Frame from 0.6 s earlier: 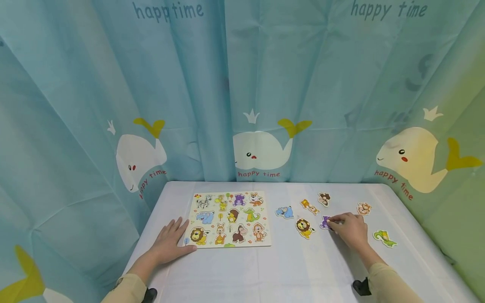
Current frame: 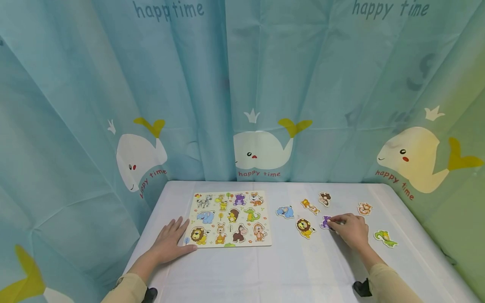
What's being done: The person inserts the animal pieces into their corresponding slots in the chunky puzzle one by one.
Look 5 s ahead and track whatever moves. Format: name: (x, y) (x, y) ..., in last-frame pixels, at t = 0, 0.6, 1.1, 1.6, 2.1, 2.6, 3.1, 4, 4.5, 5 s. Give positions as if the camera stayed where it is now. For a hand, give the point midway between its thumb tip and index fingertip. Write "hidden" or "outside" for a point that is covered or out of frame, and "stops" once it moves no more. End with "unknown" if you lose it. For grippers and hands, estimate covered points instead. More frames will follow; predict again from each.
purple hippo puzzle piece: (326, 222) (326, 222) (322, 216) (297, 204) (275, 200) (267, 200) (250, 199) (239, 200) stops
right hand: (331, 224) (330, 224) (327, 216) (300, 204) (277, 202) (268, 201) (253, 199) (243, 199) stops

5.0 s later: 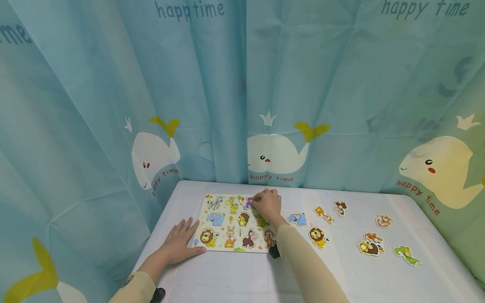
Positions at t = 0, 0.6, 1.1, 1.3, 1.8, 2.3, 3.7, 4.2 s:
right hand: (251, 203) (251, 203) (250, 203) (250, 203) (250, 204) (259, 193) (357, 195) (371, 206)

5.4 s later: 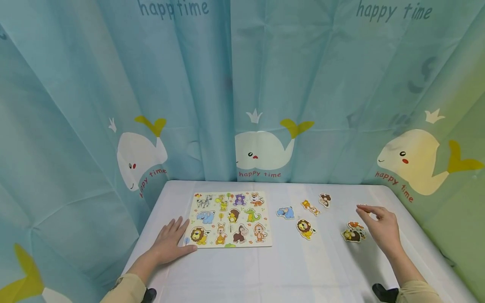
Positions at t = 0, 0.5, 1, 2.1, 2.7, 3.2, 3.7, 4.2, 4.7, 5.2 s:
orange tiger puzzle piece: (355, 226) (355, 226) (355, 226) (354, 226) (354, 224) (353, 219) (332, 224) (323, 241) stops
right hand: (359, 209) (362, 218) (361, 227) (360, 230) (361, 229) (359, 223) (336, 228) (328, 242) stops

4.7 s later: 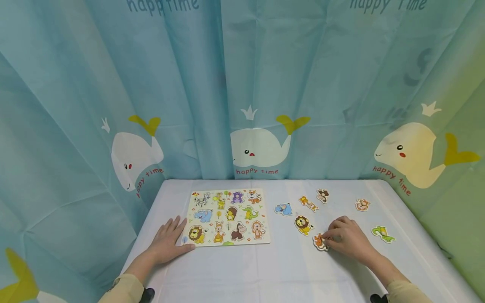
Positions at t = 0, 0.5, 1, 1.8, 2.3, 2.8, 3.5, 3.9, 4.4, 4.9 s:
orange tiger puzzle piece: (321, 242) (321, 241) (321, 241) (320, 240) (320, 240) (317, 228) (294, 209) (284, 200) (276, 195) (268, 192)
right hand: (324, 242) (324, 240) (324, 241) (325, 243) (325, 239) (320, 230) (296, 211) (284, 201) (275, 195) (268, 192)

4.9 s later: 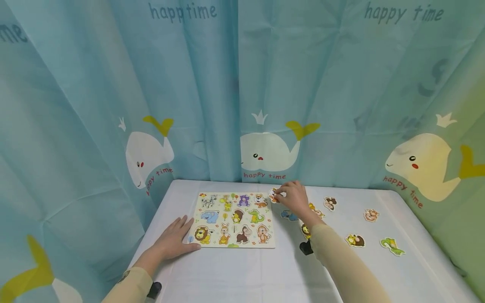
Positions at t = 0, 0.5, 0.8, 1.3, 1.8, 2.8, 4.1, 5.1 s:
orange tiger puzzle piece: (275, 196) (269, 196) (266, 197) (262, 199) stops
right hand: (275, 196) (269, 196) (266, 196) (261, 199) (260, 201) (259, 202) (260, 203) (266, 195)

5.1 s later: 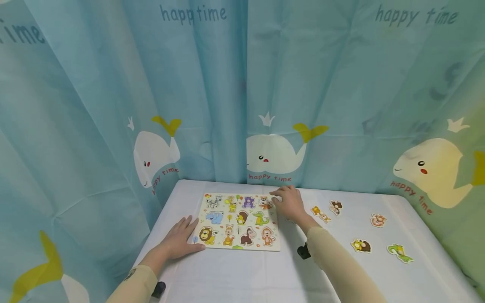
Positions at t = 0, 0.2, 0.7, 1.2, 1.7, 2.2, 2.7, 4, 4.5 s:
right hand: (271, 197) (275, 195) (291, 195) (305, 206) (314, 216) (312, 219) (306, 218) (296, 217) (295, 217)

